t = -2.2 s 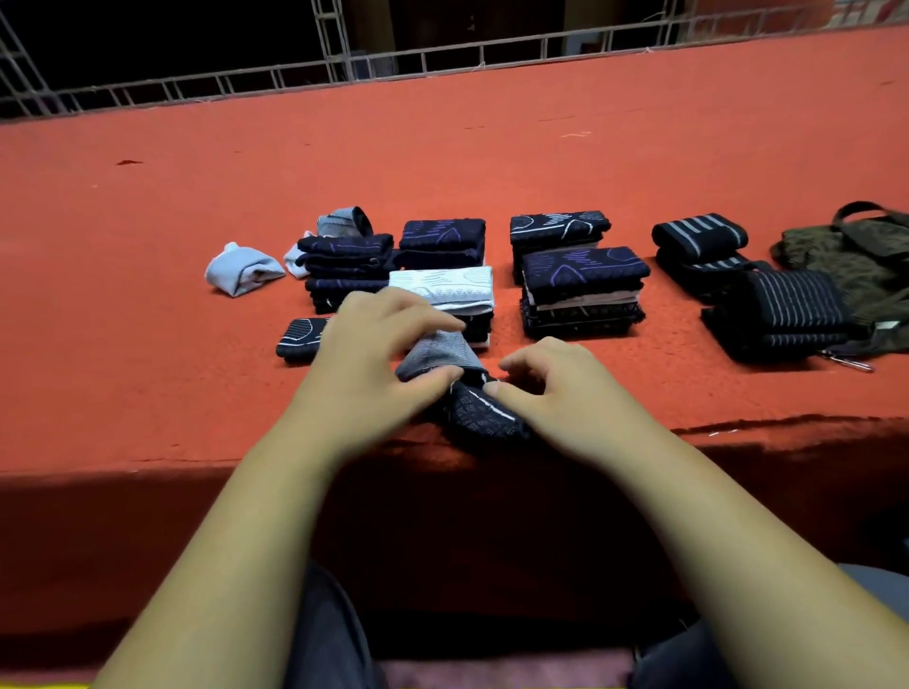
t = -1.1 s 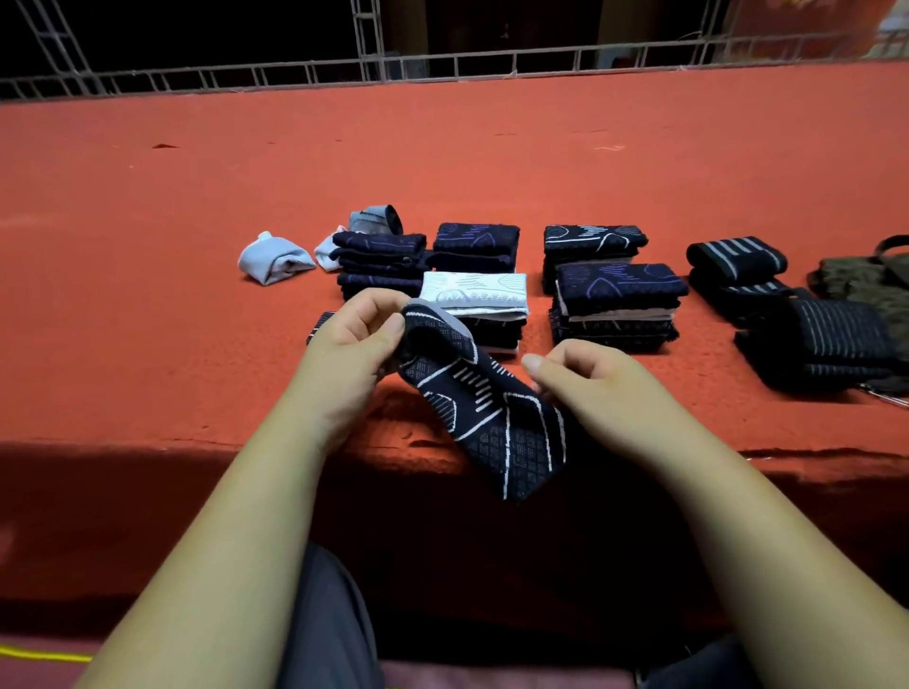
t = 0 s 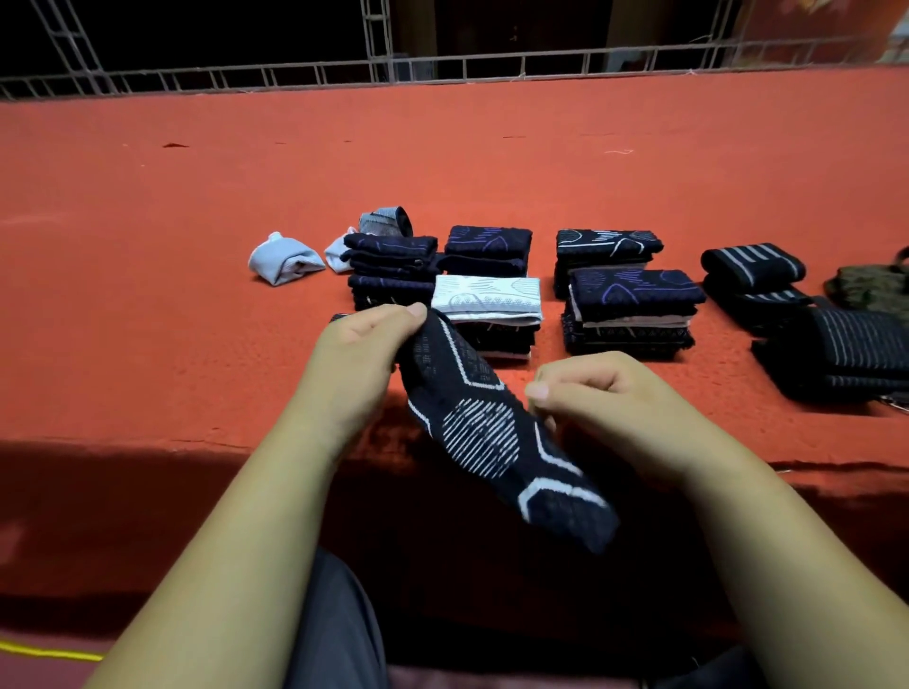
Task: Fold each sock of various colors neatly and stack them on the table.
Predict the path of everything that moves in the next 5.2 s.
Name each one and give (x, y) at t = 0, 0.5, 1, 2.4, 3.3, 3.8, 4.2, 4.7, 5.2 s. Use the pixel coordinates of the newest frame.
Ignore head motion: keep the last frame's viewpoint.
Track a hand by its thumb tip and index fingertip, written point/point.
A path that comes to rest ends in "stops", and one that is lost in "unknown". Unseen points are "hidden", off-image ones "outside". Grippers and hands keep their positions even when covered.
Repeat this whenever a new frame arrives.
black sock with white line pattern: (486, 433) (468, 449) (457, 452) (514, 465) (509, 451) (507, 444) (508, 424) (499, 414) (504, 436)
left hand: (418, 309)/(426, 343) (422, 307)/(442, 323) (414, 320)/(430, 332) (462, 342)/(478, 336) (463, 336)/(467, 320) (459, 329)/(457, 316) (476, 371)/(475, 360) (455, 370)/(456, 349) (429, 377)/(451, 370)
right hand: (526, 400)/(556, 432) (482, 399)/(467, 358) (515, 365)/(519, 370) (556, 352)/(530, 350) (560, 354)/(548, 344) (548, 374)/(550, 379) (541, 386)/(534, 383) (559, 386)/(550, 378) (587, 389)/(548, 380)

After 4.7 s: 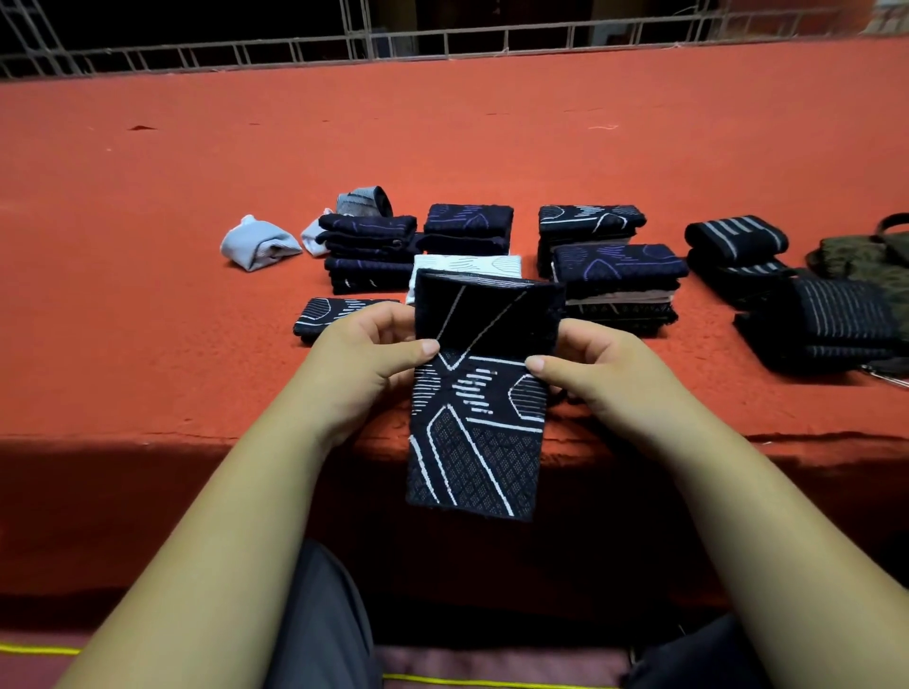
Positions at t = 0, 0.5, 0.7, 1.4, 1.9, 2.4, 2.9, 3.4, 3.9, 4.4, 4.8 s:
black sock with white line pattern: (480, 395) (485, 417) (485, 417) (485, 389) (490, 363) (497, 359) (499, 364) (486, 349) (485, 343) (417, 326) (343, 300)
left hand: (434, 352)/(435, 330) (408, 360)/(430, 351) (435, 341)/(434, 336) (441, 362)/(445, 334) (443, 370)/(450, 333) (450, 344)/(468, 336) (459, 365)/(471, 347) (443, 356)/(439, 333) (443, 348)/(439, 326) (365, 321)/(368, 303) (297, 328)/(283, 320)
right hand: (540, 364)/(531, 357) (569, 367)/(529, 359) (547, 355)/(531, 361) (522, 380)/(506, 354) (537, 372)/(515, 331) (562, 366)/(528, 339) (551, 360)/(528, 325) (528, 365)/(526, 341) (526, 349)/(519, 322) (474, 335)/(498, 322) (401, 316)/(401, 306)

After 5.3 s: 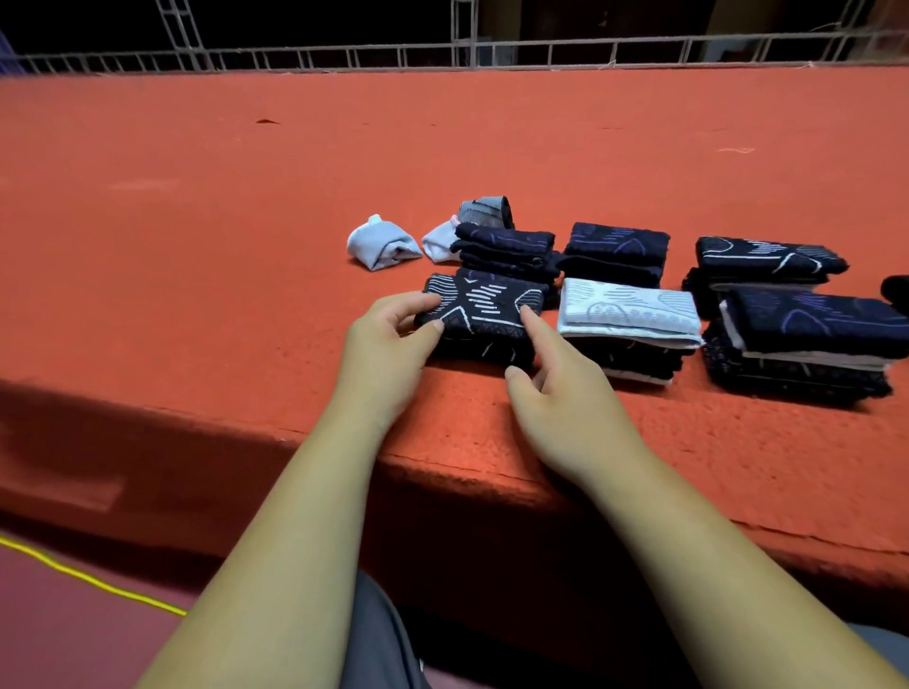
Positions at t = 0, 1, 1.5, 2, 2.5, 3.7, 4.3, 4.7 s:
black sock with white line pattern: (481, 307) (492, 327) (473, 318) stops
light gray patterned sock: (382, 243) (382, 243) (382, 243) (372, 244) (355, 259) (591, 401) (654, 431) (645, 429)
left hand: (436, 325)/(437, 298) (422, 330)/(440, 312) (313, 311)/(334, 304) (287, 300)/(301, 297) (275, 293)/(284, 289) (420, 360)/(433, 376) (633, 450)/(641, 390) (676, 545)/(701, 506)
right hand: (514, 370)/(523, 307) (507, 389)/(505, 327) (416, 301)/(398, 308) (363, 249)/(365, 233) (343, 265)/(350, 263) (818, 505)/(847, 502) (785, 492)/(798, 496) (790, 500)/(802, 484)

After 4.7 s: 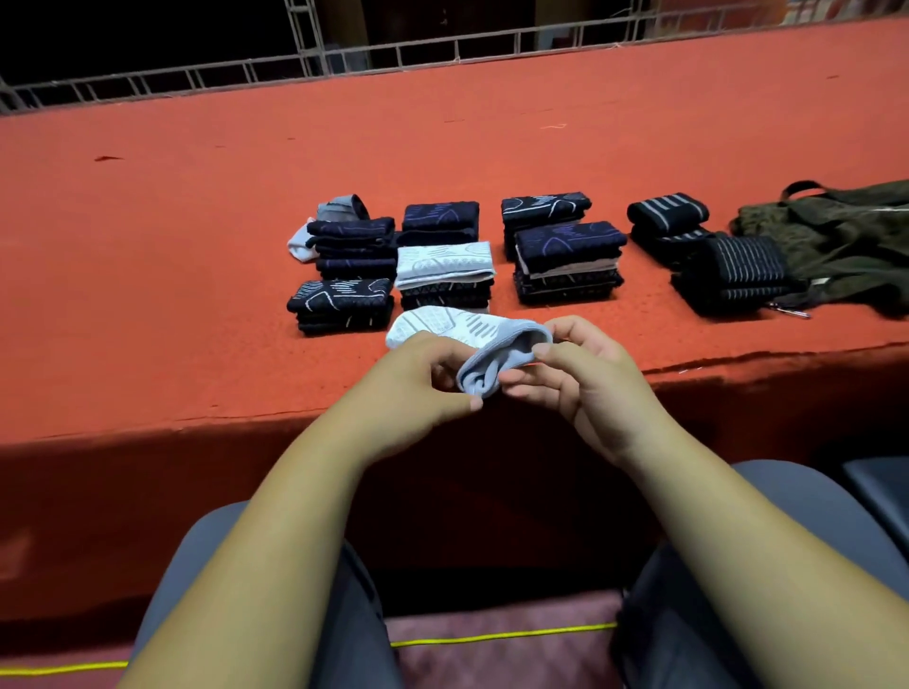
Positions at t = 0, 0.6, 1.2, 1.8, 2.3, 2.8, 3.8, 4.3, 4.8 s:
light gray patterned sock: (472, 345) (489, 347) (509, 338) (490, 370) (502, 383) (506, 394) (493, 390) (474, 375) (491, 386)
left hand: (477, 404)/(485, 374) (453, 366)/(459, 349) (473, 355)/(486, 295) (469, 298)/(482, 303) (459, 317)/(468, 321) (464, 322)/(462, 331) (460, 339)/(451, 329) (444, 333)/(446, 314) (448, 341)/(461, 321)
right hand: (533, 353)/(536, 340) (547, 359)/(564, 356) (565, 338)/(543, 325) (547, 332)/(540, 304) (543, 340)/(537, 341) (550, 330)/(535, 354) (530, 350)/(517, 345) (508, 379)/(494, 347) (531, 358)/(514, 345)

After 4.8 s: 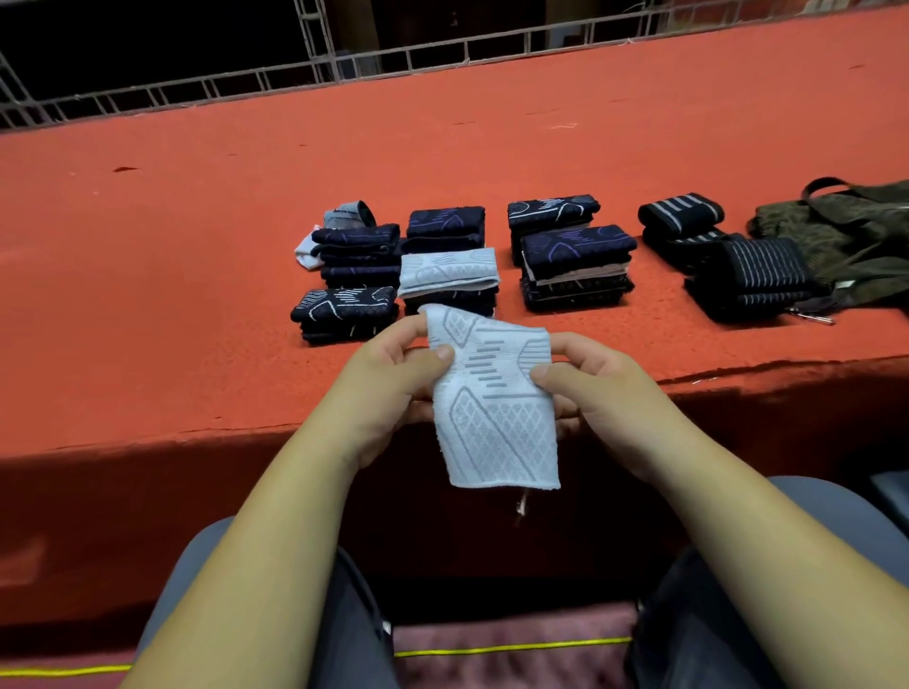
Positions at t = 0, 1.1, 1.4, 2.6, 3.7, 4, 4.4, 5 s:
light gray patterned sock: (494, 398) (497, 398) (500, 390) (505, 409) (487, 383) (499, 378) (507, 379) (492, 362)
left hand: (450, 353)/(463, 332) (456, 348)/(470, 335) (454, 355)/(467, 335) (462, 385)/(469, 359) (453, 360)/(458, 342) (450, 357)/(478, 356) (469, 379)/(470, 362) (454, 358)/(449, 347)
right hand: (535, 370)/(517, 356) (536, 357)/(530, 362) (546, 362)/(527, 338) (525, 386)/(536, 350) (522, 370)/(504, 351) (536, 385)/(523, 369) (567, 383)/(538, 370) (520, 372)/(553, 327)

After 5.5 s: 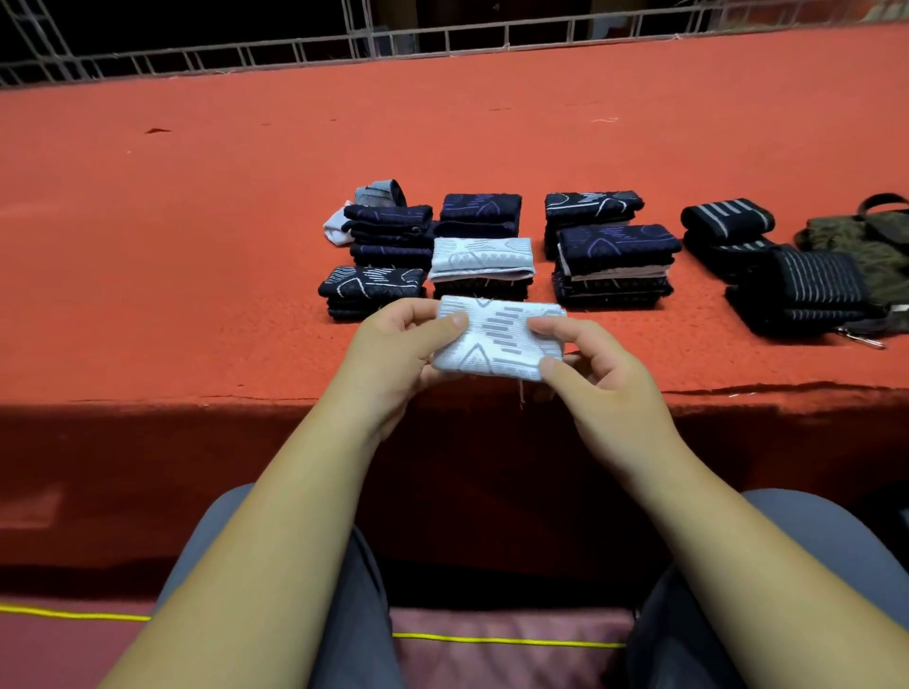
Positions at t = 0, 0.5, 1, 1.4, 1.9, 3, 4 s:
light gray patterned sock: (498, 338) (431, 299) (367, 252) (365, 256) (370, 273) (359, 269) (359, 269)
left hand: (462, 327)/(458, 320) (398, 316)/(381, 312) (321, 287)/(328, 242) (328, 282)/(328, 250) (332, 294)/(343, 275) (299, 278)/(314, 267) (279, 267)/(290, 261)
right hand: (545, 364)/(533, 325) (471, 324)/(479, 318) (418, 300)/(405, 261) (400, 311)/(394, 265) (392, 331)/(390, 275) (384, 289)/(358, 288) (345, 213)/(364, 210)

